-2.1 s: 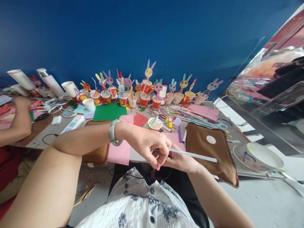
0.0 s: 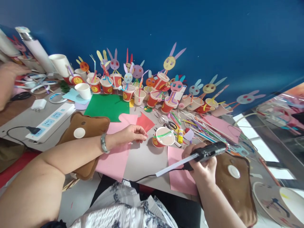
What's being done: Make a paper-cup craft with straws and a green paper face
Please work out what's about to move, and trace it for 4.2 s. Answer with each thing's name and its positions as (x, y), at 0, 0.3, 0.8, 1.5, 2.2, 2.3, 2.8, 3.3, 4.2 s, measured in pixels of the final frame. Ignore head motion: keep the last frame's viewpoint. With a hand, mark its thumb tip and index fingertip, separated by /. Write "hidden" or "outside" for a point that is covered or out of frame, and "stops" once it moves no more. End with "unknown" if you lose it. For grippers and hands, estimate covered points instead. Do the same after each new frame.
black hot glue gun: (207, 153) (215, 153) (200, 170) (184, 172) (177, 165) (177, 164) (169, 158) (167, 158) (166, 159)
small pink paper piece: (146, 137) (145, 136) (147, 138) (145, 138) (147, 141) stops
left hand: (149, 139)/(145, 137) (149, 139)/(145, 138) (150, 138)/(147, 140) (147, 138)/(145, 137) (152, 141)/(146, 136) (152, 142)/(145, 138) (152, 143)/(147, 144) (151, 145)/(147, 145) (151, 144)/(148, 146)
right hand: (183, 153)/(188, 153) (199, 152)/(201, 153) (198, 192)/(187, 175) (181, 190)/(174, 180) (174, 181)/(169, 176) (173, 180)/(168, 175) (166, 167)/(158, 167) (162, 162)/(157, 162) (159, 162)/(160, 165)

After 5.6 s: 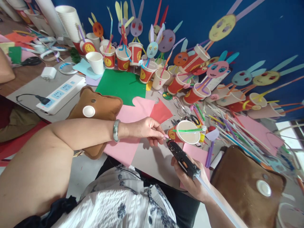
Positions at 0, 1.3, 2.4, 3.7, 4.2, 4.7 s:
black hot glue gun: (183, 159) (184, 160) (181, 158) (182, 157) (173, 155) (161, 147)
small pink paper piece: (166, 136) (167, 135) (164, 137) (165, 136) (162, 120) (163, 120)
left hand: (170, 140)/(166, 140) (171, 136)/(164, 138) (170, 139)/(164, 140) (169, 139)/(165, 139) (164, 122)/(163, 123) (164, 121)/(163, 123)
right hand: (174, 163)/(176, 166) (175, 163)/(176, 165) (173, 162)/(177, 164) (174, 159)/(179, 164) (171, 163)/(171, 157) (165, 154)/(168, 147)

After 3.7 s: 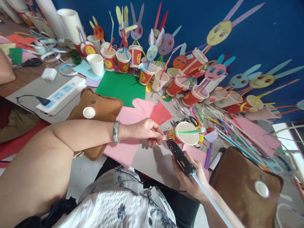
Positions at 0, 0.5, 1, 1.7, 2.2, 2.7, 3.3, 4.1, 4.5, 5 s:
black hot glue gun: (181, 158) (172, 156) (161, 149) (157, 151) stops
small pink paper piece: (164, 137) (162, 121) (163, 121) (168, 145) (168, 147) (169, 143) (169, 142) (173, 133) (175, 136) (176, 139)
left hand: (169, 140)/(164, 141) (164, 123)/(162, 125) (164, 122)/(162, 124) (162, 142)/(168, 144) (161, 145)/(167, 148) (166, 141)/(168, 140) (172, 146)/(168, 141) (179, 137)/(170, 133) (177, 138)/(174, 135) (178, 142)/(172, 139)
right hand: (174, 161)/(178, 166) (170, 164)/(170, 158) (165, 155)/(167, 148) (176, 151)/(177, 154) (170, 147)/(170, 151) (171, 143)/(172, 149) (170, 143)/(170, 148) unknown

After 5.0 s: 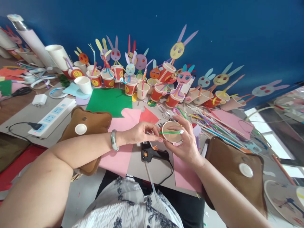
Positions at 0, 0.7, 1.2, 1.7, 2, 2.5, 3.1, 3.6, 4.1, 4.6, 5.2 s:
red paper cup with green straw: (171, 134) (169, 136) (170, 137) (169, 138) stops
small pink paper piece: (161, 139) (161, 143) (161, 145) (161, 145) (159, 141) (159, 137) (160, 136) (160, 136) (160, 136) (160, 136) (160, 134)
left hand: (163, 141)/(158, 140) (163, 144)/(159, 142) (162, 146)/(159, 144) (162, 147)/(158, 144) (162, 143)/(157, 141) (162, 139)/(156, 137) (162, 139)/(158, 134) (163, 139)/(160, 135) (163, 137)/(159, 136) (163, 137)/(159, 137) (162, 133)/(161, 136)
right hand: (164, 137)/(168, 130) (166, 138)/(166, 136) (168, 137)/(167, 137) (167, 137)/(168, 139) (167, 136)/(167, 136) (167, 136)/(167, 136) (167, 136)/(167, 135) (166, 136)/(167, 137) (166, 136)/(168, 138) (166, 137)/(167, 139) (168, 133)/(167, 128)

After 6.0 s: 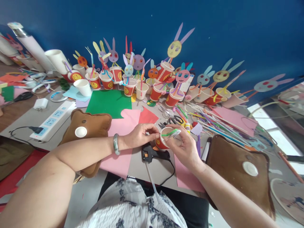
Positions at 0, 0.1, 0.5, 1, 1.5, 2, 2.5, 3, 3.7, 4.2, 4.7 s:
red paper cup with green straw: (166, 138) (166, 137) (165, 134) (163, 127) (161, 130) (163, 131) (162, 130) (161, 126) stops
small pink paper piece: (159, 135) (158, 134) (155, 127) (152, 121) (154, 122) (153, 122) (154, 123) (152, 120) (150, 123) (143, 116) (160, 151)
left hand: (163, 136)/(158, 136) (162, 135)/(158, 134) (158, 128)/(154, 129) (156, 120)/(151, 121) (157, 122)/(152, 124) (154, 120)/(155, 124) (158, 124)/(154, 124) (156, 119)/(151, 121) (149, 123)/(152, 120) (144, 120)/(146, 114) (161, 152)/(158, 152)
right hand: (165, 136)/(166, 131) (164, 137)/(169, 127) (191, 122)/(178, 125) (187, 123)/(185, 125) (165, 137)/(169, 128) (166, 137)/(173, 134) (166, 136)/(171, 132) (170, 133)/(173, 122) (173, 143)/(173, 144) (172, 145)/(175, 149) (158, 150)/(163, 154)

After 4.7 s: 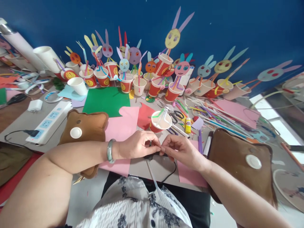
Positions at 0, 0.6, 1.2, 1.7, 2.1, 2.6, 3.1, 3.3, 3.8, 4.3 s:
black hot glue gun: (150, 156) (149, 150) (151, 151) (168, 141) (170, 139) stops
small pink paper piece: (161, 149) (146, 113) (145, 115) (149, 120) (150, 123) stops
left hand: (161, 149)/(159, 149) (147, 113)/(142, 117) (147, 114)/(139, 119) (150, 120)/(146, 124) (154, 123)/(149, 126) stops
right hand: (159, 148)/(164, 151) (160, 154)/(154, 149) (167, 155)/(158, 149) (168, 147)/(165, 139) (170, 144)/(167, 138) (170, 144)/(168, 141) stops

